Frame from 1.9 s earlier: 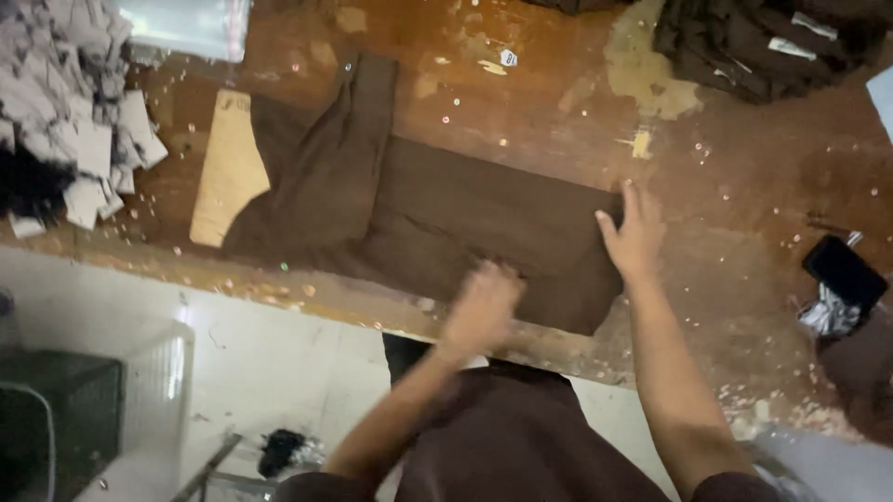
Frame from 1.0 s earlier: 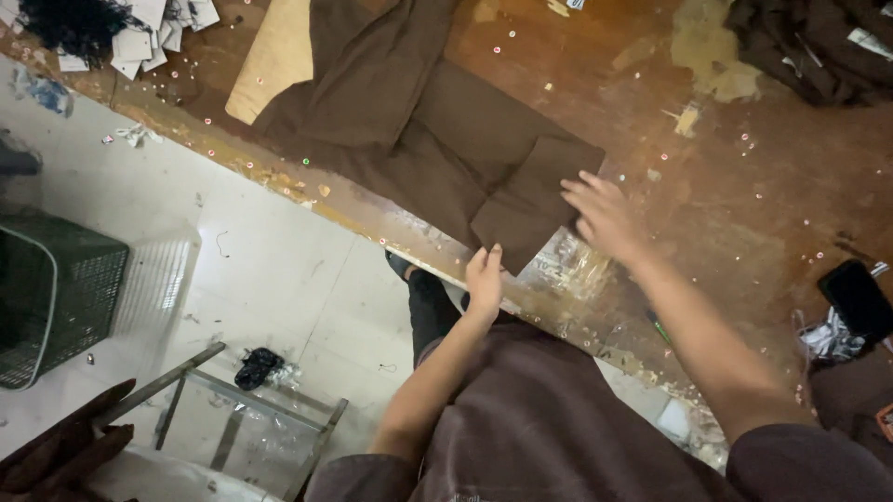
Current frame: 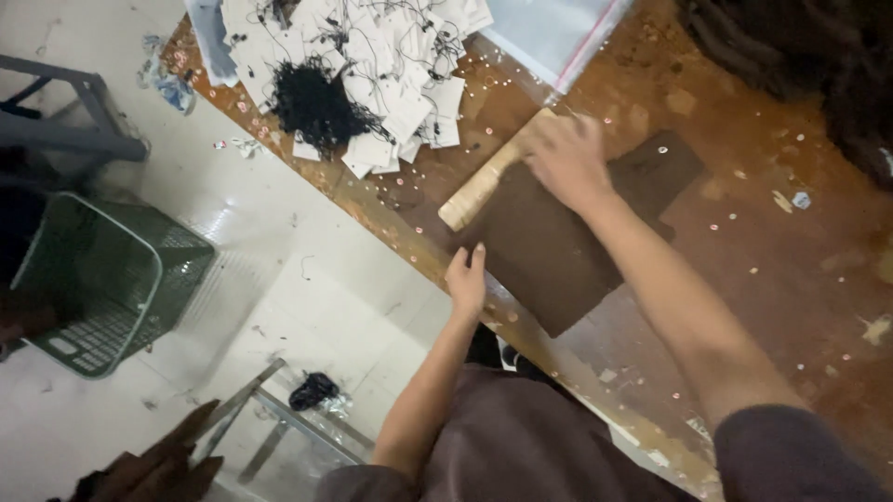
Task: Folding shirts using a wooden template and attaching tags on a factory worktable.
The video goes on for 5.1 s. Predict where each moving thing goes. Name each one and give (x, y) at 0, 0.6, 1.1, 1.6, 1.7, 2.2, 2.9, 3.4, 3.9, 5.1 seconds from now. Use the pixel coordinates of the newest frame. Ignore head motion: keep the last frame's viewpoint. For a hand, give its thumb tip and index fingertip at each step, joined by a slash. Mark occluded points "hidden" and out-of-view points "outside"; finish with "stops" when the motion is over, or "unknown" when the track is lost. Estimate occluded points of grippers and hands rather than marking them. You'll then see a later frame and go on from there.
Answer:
brown long-sleeved shirt: (551, 244) (583, 243) (560, 240) (569, 243) (567, 242) (561, 181) stops
square wooden folding board: (495, 170) (619, 328) (594, 333) (654, 342) (701, 357) (729, 316) stops
white paper hang tag with string: hidden hidden hidden hidden hidden hidden (413, 83) (477, 158) (562, 314) (535, 308)
left hand: (480, 249)/(466, 252) (491, 319)/(497, 314) (525, 338)/(516, 327) (534, 330)/(519, 321) (538, 326)/(526, 323) (478, 221)/(471, 217) (402, 104)/(370, 67) (467, 155)/(465, 143) (564, 315)/(556, 302) (540, 269)/(542, 263)
right hand: (535, 163)/(532, 144) (696, 221)/(681, 222) (653, 326)/(652, 325) (710, 408)/(712, 407) (761, 431)/(770, 437) (570, 202)/(574, 188) (440, 86)/(454, 82) (489, 142)/(490, 137) (580, 290)/(578, 289) (547, 279)/(540, 275)

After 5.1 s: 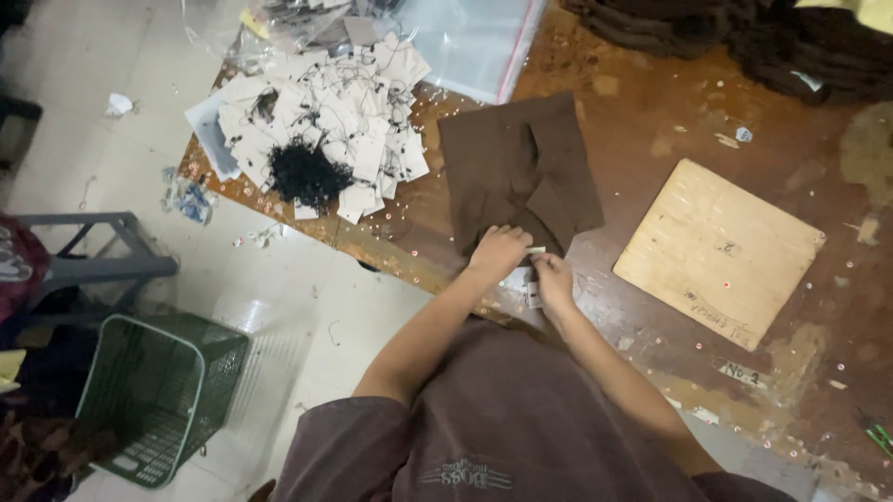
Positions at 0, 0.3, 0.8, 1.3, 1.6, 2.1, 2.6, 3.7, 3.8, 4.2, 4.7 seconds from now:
left hand: (526, 253)/(526, 247) (538, 253)/(536, 252) (536, 229)/(535, 230) (518, 227)/(510, 208) (534, 242)/(536, 218) (541, 261)/(554, 234) (538, 258)/(542, 223) (534, 247)/(542, 219) (535, 247)/(541, 220) (538, 246)/(537, 218) (522, 248)/(517, 227)
right hand: (537, 261)/(530, 260) (535, 257)/(533, 261) (541, 281)/(544, 263) (569, 278)/(563, 268) (553, 296)/(552, 285) (555, 260)/(553, 260) (547, 249)/(544, 247) (541, 245)/(540, 242) (541, 246)/(539, 244) (540, 246)/(537, 247) (528, 287)/(545, 280)

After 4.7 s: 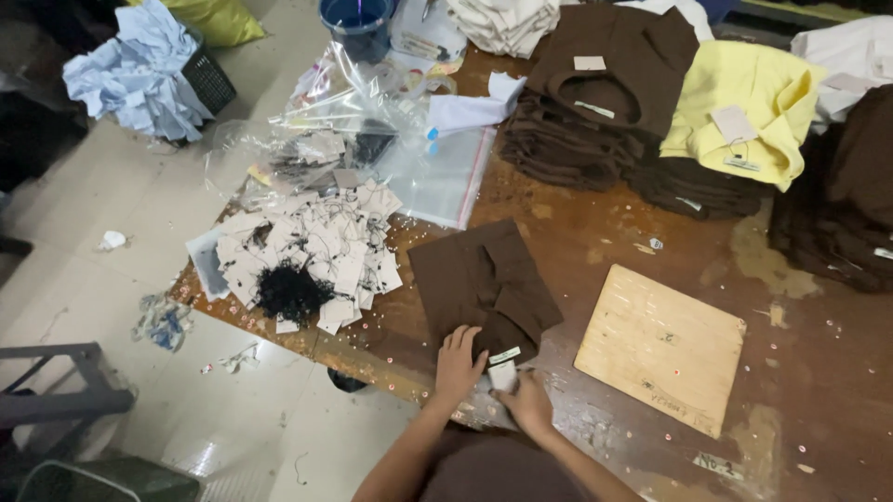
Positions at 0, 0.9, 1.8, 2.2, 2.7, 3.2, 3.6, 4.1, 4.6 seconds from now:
brown long-sleeved shirt: (484, 290) (480, 304) (617, 79) (592, 83) stops
white paper hang tag with string: (504, 376) (474, 321) (592, 51) (579, 45) hidden hidden hidden hidden hidden
left hand: (485, 349)/(479, 330) (471, 320)/(441, 319) (577, 42)/(566, 53) (498, 248)/(492, 230) outside outside outside outside outside
right hand: (495, 387)/(511, 380) (513, 298)/(517, 294) (659, 51)/(663, 58) (558, 247)/(569, 227) outside outside outside outside outside/(589, 498)

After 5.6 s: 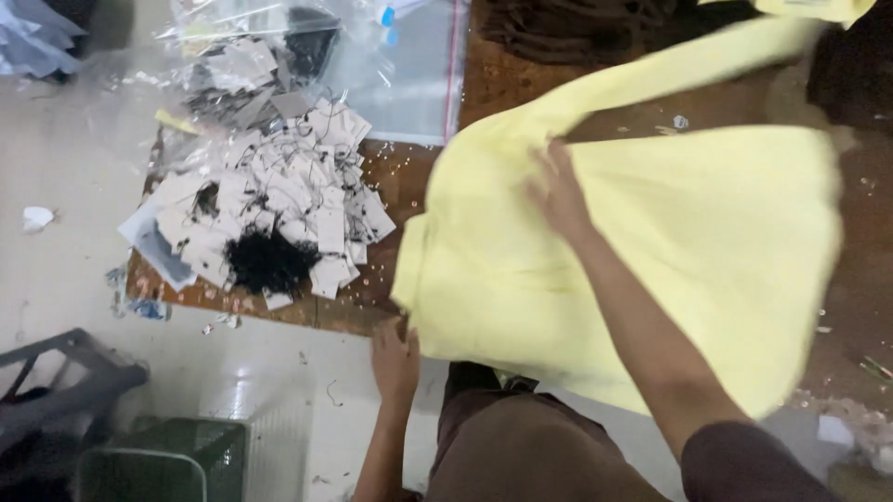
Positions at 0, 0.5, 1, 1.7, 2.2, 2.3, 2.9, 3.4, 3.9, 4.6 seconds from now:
square wooden folding board: (660, 256) (660, 256) hidden hidden (783, 185) (659, 205) (475, 242) (448, 224) stops
yellow collared shirt: (621, 251) (588, 264) (619, 241) (611, 247) (597, 262) (587, 316) (608, 255) (607, 276) (629, 276) (623, 240)
left hand: (414, 329)/(403, 324) (497, 228)/(492, 201) (575, 234)/(569, 207) (636, 289)/(631, 256) (451, 313)/(449, 295) (425, 321)/(423, 303) (391, 295)/(379, 274) (454, 370)/(446, 353) (453, 297)/(436, 267) (415, 339)/(398, 334)
right hand: (535, 182)/(539, 152) (663, 268)/(693, 246) (795, 296)/(790, 281) (806, 281)/(835, 284) (771, 297)/(825, 281) (701, 304)/(737, 293) (577, 346)/(586, 327) (652, 385)/(622, 365) (749, 385)/(750, 378) (651, 332)/(660, 321)

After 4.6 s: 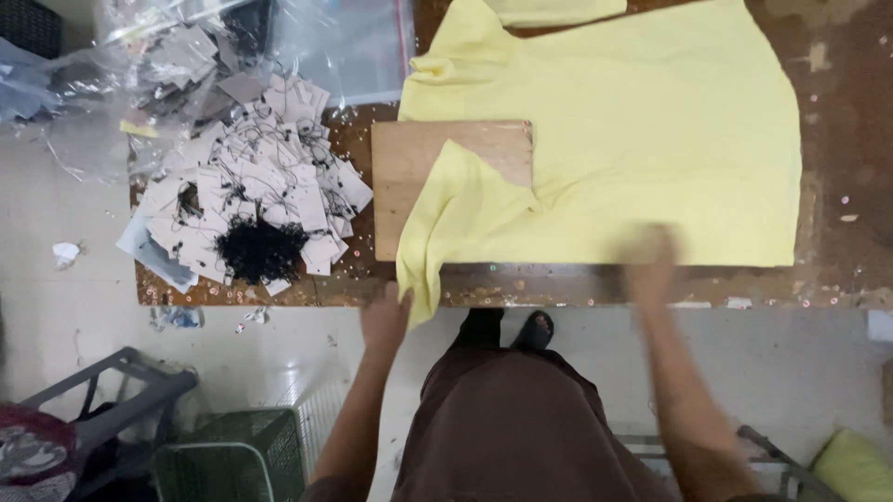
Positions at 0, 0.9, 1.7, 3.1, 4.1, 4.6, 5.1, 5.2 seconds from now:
yellow collared shirt: (607, 153) (606, 147) (597, 164) (577, 199) (592, 201) (574, 192) (547, 196) (548, 198)
left hand: (413, 293)/(397, 291) (452, 220)/(445, 194) (459, 80)/(444, 73) (448, 234)/(478, 232) (556, 225)/(555, 198) (779, 281)/(773, 235) (688, 262)/(678, 254) (649, 252)/(640, 246)
right hand: (645, 242)/(655, 230) (761, 215)/(754, 171) (743, 88)/(738, 71) (525, 372)/(511, 366) (597, 154)/(601, 124) (791, 159)/(803, 123) (721, 146)/(707, 142) (707, 147)/(688, 144)

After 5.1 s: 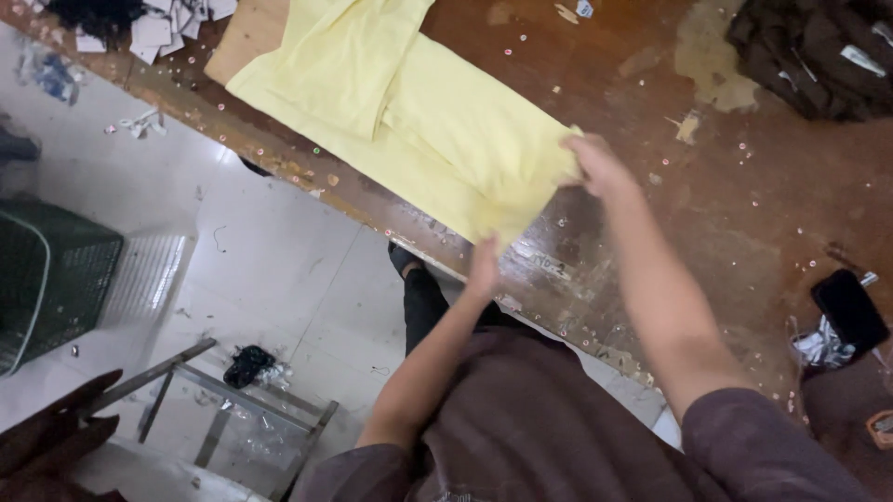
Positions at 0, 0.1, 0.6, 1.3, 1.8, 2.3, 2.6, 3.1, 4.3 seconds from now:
square wooden folding board: (251, 35) (251, 35) (251, 35) (251, 35) outside (445, 139) (356, 195) (386, 191) (562, 66)
yellow collared shirt: (412, 119) (405, 116) (387, 100) (282, 35) (295, 19) (368, 76) (373, 85) (392, 93) (331, 12)
left hand: (491, 243)/(490, 235) (461, 213)/(463, 210) (475, 236)/(438, 192) (220, 70)/(229, 88) (219, 67)/(221, 78) (338, 197)/(337, 180) (333, 178)/(330, 169) (347, 155)/(347, 154) (259, 52)/(263, 70)
right hand: (560, 144)/(558, 140) (537, 126)/(533, 123) (510, 166)/(504, 165) outside outside (426, 64)/(426, 32) (393, 98)/(396, 65) (443, 171)/(442, 177) (315, 67)/(347, 46)

